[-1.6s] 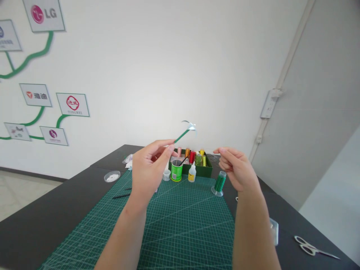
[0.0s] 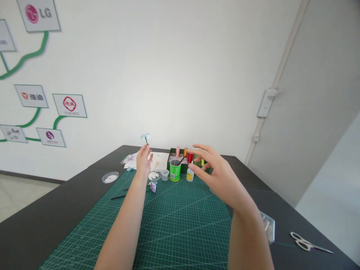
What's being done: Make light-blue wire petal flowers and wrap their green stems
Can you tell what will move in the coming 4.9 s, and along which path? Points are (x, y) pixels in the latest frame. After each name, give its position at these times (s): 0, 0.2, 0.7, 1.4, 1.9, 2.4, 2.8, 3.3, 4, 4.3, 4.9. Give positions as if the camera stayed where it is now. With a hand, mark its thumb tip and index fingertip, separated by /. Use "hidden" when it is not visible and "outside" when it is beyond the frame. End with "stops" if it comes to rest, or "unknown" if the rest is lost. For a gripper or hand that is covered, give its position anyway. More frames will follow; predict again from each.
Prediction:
light-blue wire flower with green stem: (147, 141) (156, 145) (169, 156) (168, 165) (169, 163) (182, 199) (185, 203) (189, 216) (198, 235) (197, 232) (196, 232)
left hand: (150, 146)/(148, 146) (159, 150)/(157, 150) (171, 160)/(170, 160) (170, 168)/(169, 168) (171, 167)/(171, 167) (184, 205)/(181, 204) (184, 212)/(183, 210) (182, 218)/(184, 222) (190, 235)/(191, 238) (190, 233)/(190, 234) (188, 228)/(190, 236)
right hand: (190, 164)/(185, 153) (191, 167)/(185, 156) (194, 169)/(188, 160) (191, 172)/(186, 164) (195, 169)/(190, 165) (184, 202)/(181, 200) (183, 209)/(182, 213) (191, 207)/(187, 211) (194, 198)/(190, 199) (194, 199)/(191, 200) (198, 197)/(193, 197)

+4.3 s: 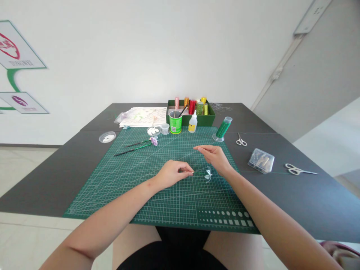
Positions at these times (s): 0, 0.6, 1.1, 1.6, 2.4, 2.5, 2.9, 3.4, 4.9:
light-blue wire flower with green stem: (200, 173) (199, 174) (200, 172) (200, 174) (201, 174) (201, 174) (201, 173) (199, 165) (184, 148)
left hand: (194, 175)/(194, 175) (192, 172)/(193, 177) (193, 173)/(194, 176) (193, 173)/(195, 179) (193, 174)/(194, 181) (193, 175)/(195, 181) (193, 176)/(194, 178) (191, 168)/(192, 170) (180, 154)/(181, 153)
right hand: (197, 148)/(193, 149) (202, 145)/(195, 146) (200, 146)/(196, 147) (202, 146)/(197, 145) (200, 147)/(196, 147) (199, 148)/(195, 149) (198, 150)/(193, 152) (196, 153)/(192, 154) (188, 161)/(184, 165)

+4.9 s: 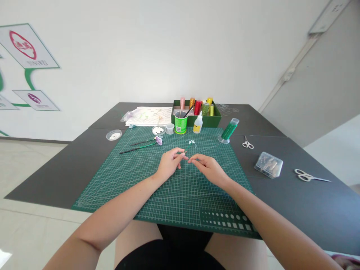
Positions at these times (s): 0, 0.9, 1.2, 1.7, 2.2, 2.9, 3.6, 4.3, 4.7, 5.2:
light-blue wire flower with green stem: (188, 149) (204, 178) (205, 176) (192, 152) (186, 146) (181, 146) (189, 153) (188, 151) (192, 153) (193, 153)
left hand: (185, 154)/(186, 154) (195, 176)/(195, 178) (197, 176)/(196, 177) (189, 156)/(186, 159) (185, 150)/(184, 151) (182, 150)/(180, 152) (188, 158)/(188, 157) (191, 157)/(188, 157) (194, 159)/(189, 159) (196, 160)/(192, 161)
right hand: (192, 162)/(188, 165) (199, 156)/(194, 157) (199, 153)/(195, 154) (197, 160)/(192, 162) (197, 159)/(194, 162) (206, 149)/(206, 146) (203, 156)/(205, 137) (193, 161)/(194, 139) (190, 161)/(184, 155) (194, 154)/(185, 158)

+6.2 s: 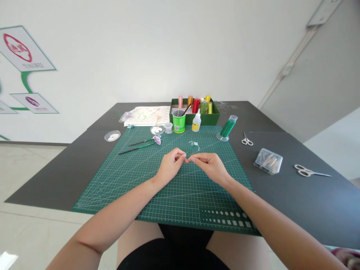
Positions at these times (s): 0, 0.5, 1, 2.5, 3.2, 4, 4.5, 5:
light-blue wire flower with green stem: (191, 151) (204, 173) (206, 168) (203, 173) (197, 156) (162, 134) (161, 133) (160, 130)
left hand: (187, 156)/(186, 159) (194, 173)/(195, 176) (196, 170)/(195, 172) (193, 174)/(194, 177) (187, 160)/(188, 161) (163, 137)/(162, 137) (161, 136)/(161, 136) (161, 136)/(160, 135)
right hand: (192, 159)/(187, 162) (196, 153)/(192, 154) (197, 153)/(194, 154) (199, 153)/(195, 155) (194, 159)/(192, 159) (233, 155)/(227, 156) outside/(355, 188) outside/(357, 189)

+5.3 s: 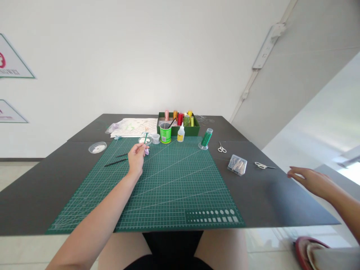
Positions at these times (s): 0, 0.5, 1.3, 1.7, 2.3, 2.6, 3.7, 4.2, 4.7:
light-blue wire flower with green stem: (145, 140) (142, 139) (143, 139) (136, 137) (141, 138) stops
large white-handled scissors: (264, 166) (264, 166) (264, 166) (264, 166) (257, 172) (263, 172) (252, 174) (271, 159) (259, 164)
left hand: (146, 145)/(146, 144) (143, 144)/(143, 143) (144, 145)/(143, 143) (138, 142)/(137, 141) (141, 144)/(141, 142) stops
right hand: (288, 173)/(286, 176) (284, 166)/(283, 171) (277, 196)/(279, 203) (272, 169)/(268, 168) (265, 175)/(263, 175) (269, 174)/(272, 178) (251, 175)/(250, 174) (267, 154)/(269, 158) (262, 161)/(264, 166)

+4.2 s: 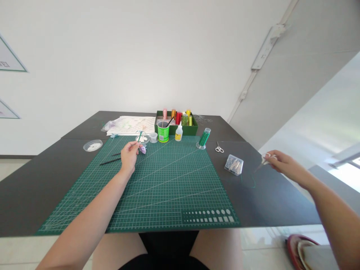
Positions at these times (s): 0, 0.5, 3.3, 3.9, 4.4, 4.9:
light-blue wire flower with green stem: (139, 137) (140, 138) (104, 134) (74, 137) (111, 129) (123, 131)
large white-handled scissors: (268, 160) (255, 165) (255, 168) (255, 168) (255, 168) hidden
left hand: (140, 144)/(139, 142) (140, 144)/(140, 143) (107, 139)/(106, 139) (80, 141)/(78, 141) (113, 135)/(113, 134) (125, 138)/(125, 136)
right hand: (264, 155)/(265, 159) (258, 161)/(260, 166) unknown

